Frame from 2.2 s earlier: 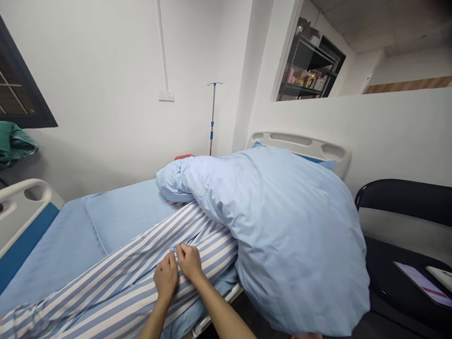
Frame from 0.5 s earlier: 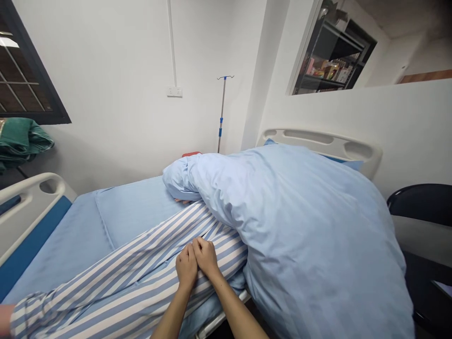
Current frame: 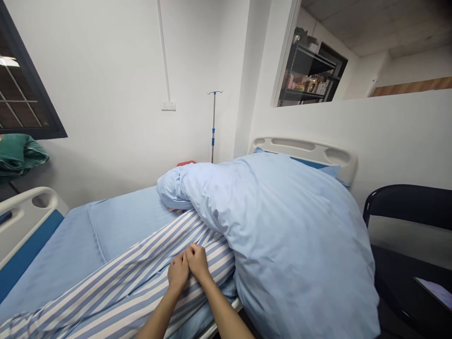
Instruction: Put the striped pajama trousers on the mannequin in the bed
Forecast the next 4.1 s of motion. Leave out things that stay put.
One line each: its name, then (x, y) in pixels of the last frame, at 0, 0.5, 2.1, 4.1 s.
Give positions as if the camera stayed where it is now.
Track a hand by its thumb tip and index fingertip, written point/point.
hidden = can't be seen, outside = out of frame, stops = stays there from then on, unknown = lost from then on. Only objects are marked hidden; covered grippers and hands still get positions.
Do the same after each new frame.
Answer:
right hand: (190, 246)/(192, 257) (194, 243)/(197, 252) (198, 243)/(200, 252) unknown

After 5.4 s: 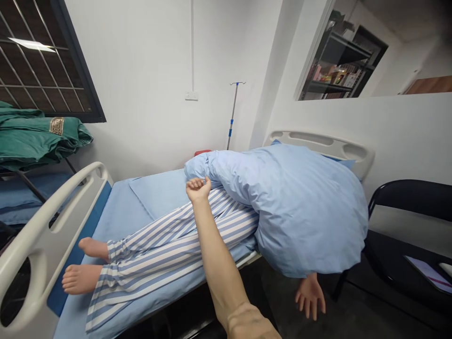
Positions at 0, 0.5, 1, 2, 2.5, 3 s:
left hand: (129, 250)/(129, 263) (168, 249)/(184, 246) (224, 327)/(229, 297) (135, 259)/(137, 261) unknown
right hand: (205, 177)/(202, 184) (273, 173)/(262, 193) (194, 213)/(192, 219) (116, 247)/(115, 238) (104, 265)/(112, 250) (113, 262)/(113, 249)

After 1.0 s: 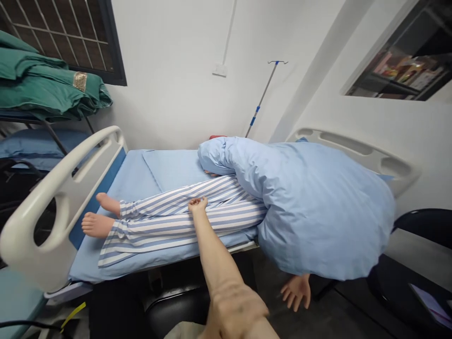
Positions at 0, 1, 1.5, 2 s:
left hand: (223, 295)/(229, 272) (143, 220)/(144, 223) unknown
right hand: (203, 192)/(200, 198) (128, 206)/(128, 199) (115, 219)/(123, 209) (123, 218)/(124, 208)

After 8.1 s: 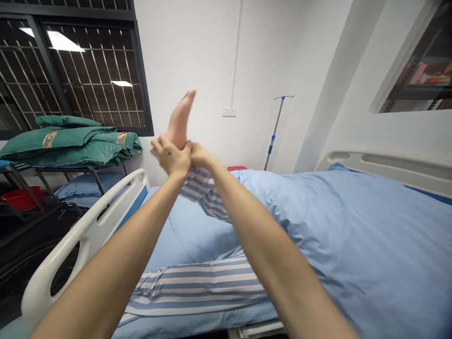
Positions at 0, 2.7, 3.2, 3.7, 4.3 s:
mannequin leg in striped pajama trousers: (215, 200) (197, 241) stops
mannequin leg in striped pajama trousers: (215, 284) (219, 233) (215, 215) (212, 275) (222, 258)
left hand: (188, 142)/(166, 136) (139, 189)/(136, 180) unknown
right hand: (183, 159)/(182, 161) (135, 198)/(143, 189) (158, 160)/(158, 154) (113, 290)/(122, 265) (124, 228)/(129, 217)

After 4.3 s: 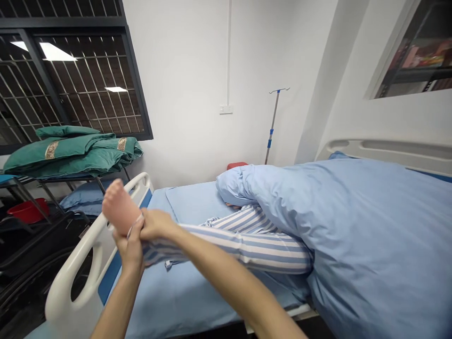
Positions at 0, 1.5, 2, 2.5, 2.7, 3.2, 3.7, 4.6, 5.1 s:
mannequin leg in striped pajama trousers: (237, 250) (231, 266) (235, 208) (234, 247) (229, 269) (230, 281) (228, 273) stops
left hand: (142, 221)/(133, 219) (133, 264)/(130, 266) (190, 151)/(163, 145) (138, 222)/(129, 221) (132, 269)/(130, 274) (132, 315)/(141, 300) (146, 298)/(146, 307) (173, 262)/(174, 261) (170, 251)/(170, 238)
right hand: (137, 230)/(141, 219) (133, 264)/(131, 251) (182, 157)/(174, 157) (135, 229)/(142, 216) (133, 274)/(138, 256) (141, 304)/(146, 278) (208, 259)/(207, 257) (211, 263)/(210, 264) (211, 265)/(209, 265)

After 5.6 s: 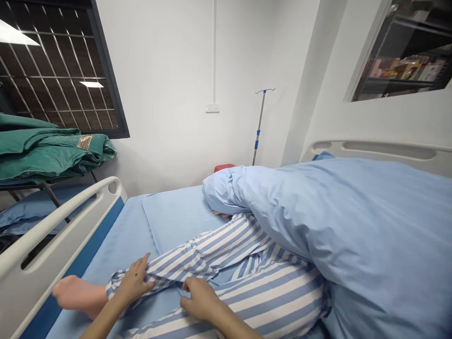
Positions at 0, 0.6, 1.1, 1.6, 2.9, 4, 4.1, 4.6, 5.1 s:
mannequin leg in striped pajama trousers: (191, 260) (187, 246) (200, 216) (210, 200) (203, 216) (195, 235) (195, 237) (208, 208) (216, 197)
left hand: (145, 284)/(146, 258) (115, 265)/(128, 244) (139, 265)/(143, 244) (184, 258)/(179, 245) (139, 257)/(143, 239) (121, 258)/(130, 238) (120, 254)/(130, 235) (144, 244)/(146, 232) (181, 254)/(178, 243)
right hand: (186, 301)/(182, 294) (182, 292)/(186, 291) (200, 233)/(197, 229) (219, 224)/(216, 214) (200, 232)/(197, 227) (192, 249)/(187, 250) (189, 251)/(184, 251) (209, 225)/(204, 223) (220, 221)/(215, 212)

